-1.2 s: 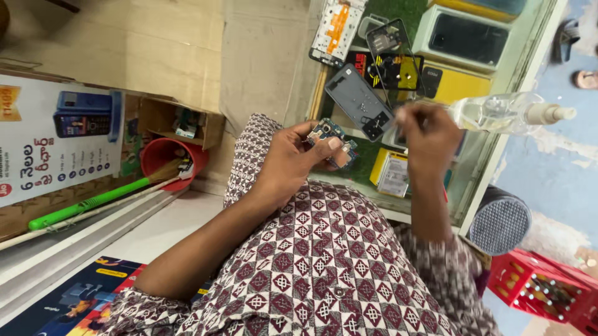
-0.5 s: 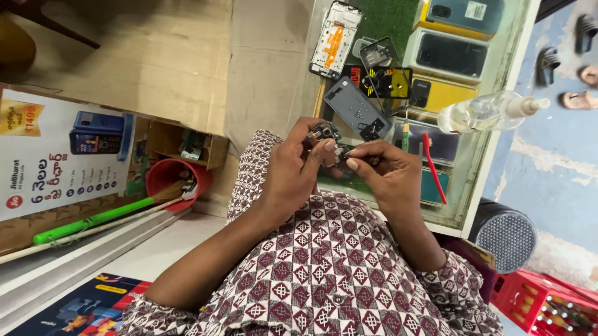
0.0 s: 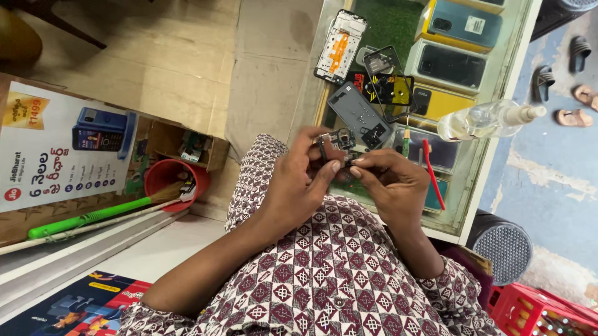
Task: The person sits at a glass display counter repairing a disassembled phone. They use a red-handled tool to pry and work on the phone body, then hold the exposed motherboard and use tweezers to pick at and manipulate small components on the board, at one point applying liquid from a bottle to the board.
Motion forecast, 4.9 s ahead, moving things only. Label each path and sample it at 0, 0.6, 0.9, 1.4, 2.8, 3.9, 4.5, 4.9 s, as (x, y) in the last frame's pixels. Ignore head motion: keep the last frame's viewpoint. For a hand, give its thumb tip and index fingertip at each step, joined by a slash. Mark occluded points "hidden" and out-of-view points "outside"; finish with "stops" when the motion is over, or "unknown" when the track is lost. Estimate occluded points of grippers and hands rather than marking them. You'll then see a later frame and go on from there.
phone motherboard: (336, 149) (348, 144) (350, 145) (349, 149) (340, 145) (347, 136) (349, 154) (353, 170)
small black camera module: (349, 163) (359, 158) (362, 157) (361, 162) (354, 158) hidden hidden hidden
tiny phone component: hidden hidden hidden hidden hidden hidden (418, 135) (394, 152)
left hand: (335, 164)/(329, 134) (354, 165)/(350, 141) (355, 161)/(352, 137) (354, 167)/(351, 146) (346, 165)/(344, 163) (346, 145)/(352, 144) (346, 153)/(350, 169) (347, 166)/(350, 176)
right hand: (356, 172)/(361, 163) (365, 165)/(373, 156) (367, 163)/(374, 155) (366, 170)/(379, 152) (356, 167)/(365, 144) (398, 97)/(405, 96) (425, 134)/(426, 125) (403, 155)/(404, 146)

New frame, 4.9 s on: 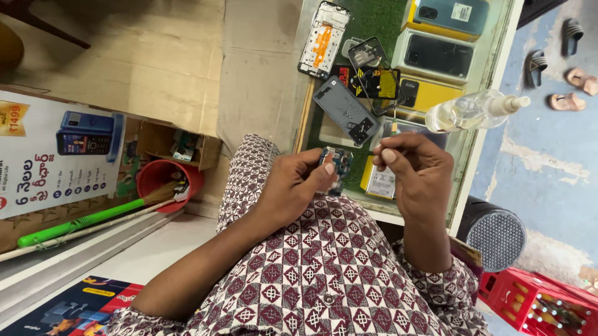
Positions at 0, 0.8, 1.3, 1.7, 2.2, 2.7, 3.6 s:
phone motherboard: (335, 169) (339, 190) (334, 183) (334, 183) (335, 184) (337, 186) (338, 174)
tiny phone component: (377, 149) (355, 185) (343, 182) (350, 178) (352, 184) (352, 183) hidden
left hand: (330, 166)/(333, 175) (334, 179)/(328, 195) (336, 183)/(324, 186) (346, 190)/(330, 191) (344, 193)/(328, 191) (346, 194)/(330, 191) (336, 178)/(329, 182)
right hand: (386, 152)/(387, 143) (361, 187)/(360, 179) (349, 187)/(350, 177) (355, 184)/(359, 175) (359, 187)/(361, 178) (359, 187)/(358, 177) (371, 151)/(370, 151)

